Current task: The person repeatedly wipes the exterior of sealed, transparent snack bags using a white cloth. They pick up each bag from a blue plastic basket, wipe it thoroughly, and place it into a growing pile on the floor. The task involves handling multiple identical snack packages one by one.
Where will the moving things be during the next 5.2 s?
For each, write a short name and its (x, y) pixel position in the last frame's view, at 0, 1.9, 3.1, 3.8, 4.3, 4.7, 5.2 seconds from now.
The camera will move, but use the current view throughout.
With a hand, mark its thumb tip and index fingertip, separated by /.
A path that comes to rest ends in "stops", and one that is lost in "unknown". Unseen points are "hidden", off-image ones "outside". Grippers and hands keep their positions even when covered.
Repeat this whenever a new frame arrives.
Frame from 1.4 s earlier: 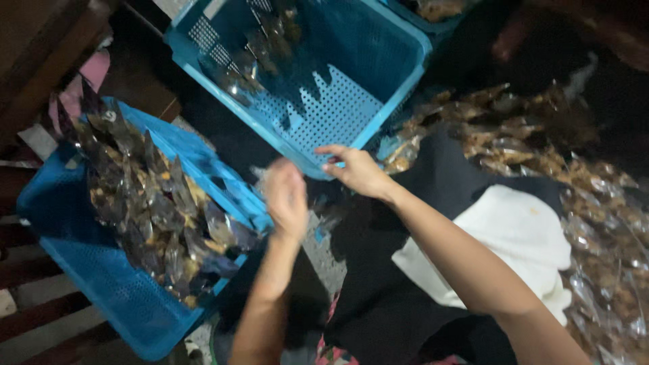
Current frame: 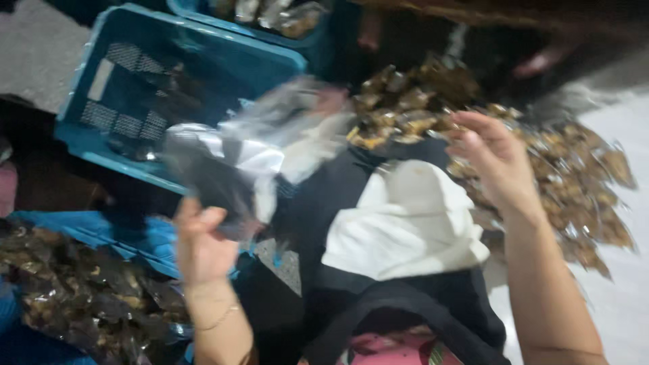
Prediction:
white cloth: (406, 225) (514, 239) (513, 227) (540, 204) (461, 190) (515, 188) (455, 217)
clear snack bag with silver back: (238, 162) (407, 184) (406, 190) (446, 184) (402, 210) (433, 197) (408, 208)
left hand: (220, 213)/(218, 179) (364, 192)/(372, 184) (364, 198)/(370, 192) (393, 245)/(387, 235) (370, 247)/(385, 231) (371, 244)/(386, 229) (360, 232)/(368, 223)
right hand: (463, 140)/(457, 121) (629, 213)/(573, 196) (499, 251)/(482, 220) (639, 203)/(596, 166) (412, 191)/(404, 168) (559, 172)/(539, 169) (442, 176)/(429, 166)

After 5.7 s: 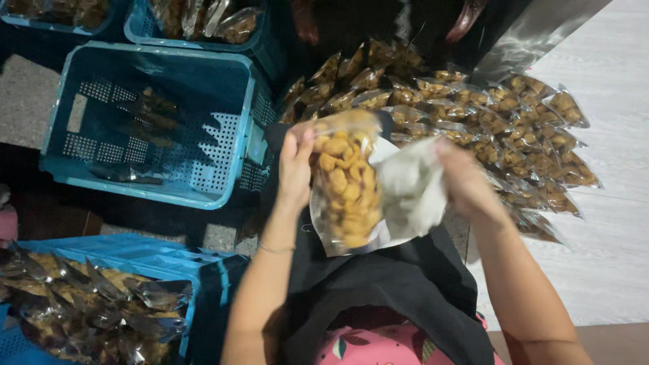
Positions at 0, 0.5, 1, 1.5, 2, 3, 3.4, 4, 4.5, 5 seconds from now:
white cloth: (411, 193) (376, 191) (374, 193) (423, 190) (379, 207) (396, 206) (407, 200) (390, 195) stops
clear snack bag with silver back: (347, 182) (333, 197) (328, 190) (341, 185) (334, 195) (346, 191) (345, 187) (220, 202) (229, 282) (259, 259)
left hand: (310, 131)/(315, 125) (343, 145)/(341, 139) (329, 132)/(331, 121) (361, 129)/(351, 130) (356, 140)/(357, 122) (352, 126)/(350, 122) (346, 123)/(345, 119) (171, 205)/(158, 188) (213, 296)/(206, 280) (255, 274)/(243, 265)
right hand: (439, 141)/(420, 147) (389, 177)/(385, 167) (353, 134)/(355, 128) (496, 149)/(466, 140) (372, 161)/(369, 139) (381, 157)/(382, 152) (409, 166)/(425, 129) (252, 160)/(235, 147) (225, 271)/(213, 269) (241, 247)/(231, 245)

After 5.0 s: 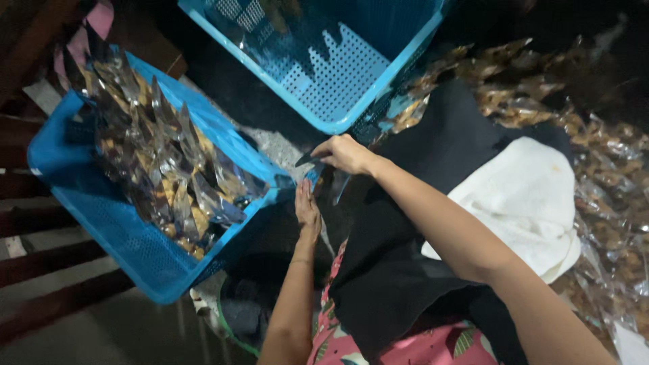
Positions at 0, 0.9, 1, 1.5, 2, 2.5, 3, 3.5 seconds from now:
white cloth: (517, 208) (517, 208) (517, 208) (517, 208) (532, 213) (524, 176) (551, 187) (581, 234)
clear snack bag with silver back: (327, 180) (322, 165) (321, 164) (319, 155) stops
clear snack bag with silver back: hidden (239, 28) (238, 30) (241, 17) (504, 127) (456, 160) (467, 152) (509, 140)
left hand: (313, 190)/(305, 176) (249, 23)/(227, 27) (251, 23)/(230, 29) (243, 20)/(246, 22) (438, 124)/(443, 136) (450, 161)/(452, 162) (470, 147)/(485, 135) (483, 127)/(495, 125)
right hand: (324, 162)/(314, 154) (445, 22)/(437, 23) (442, 26)/(434, 27) unknown

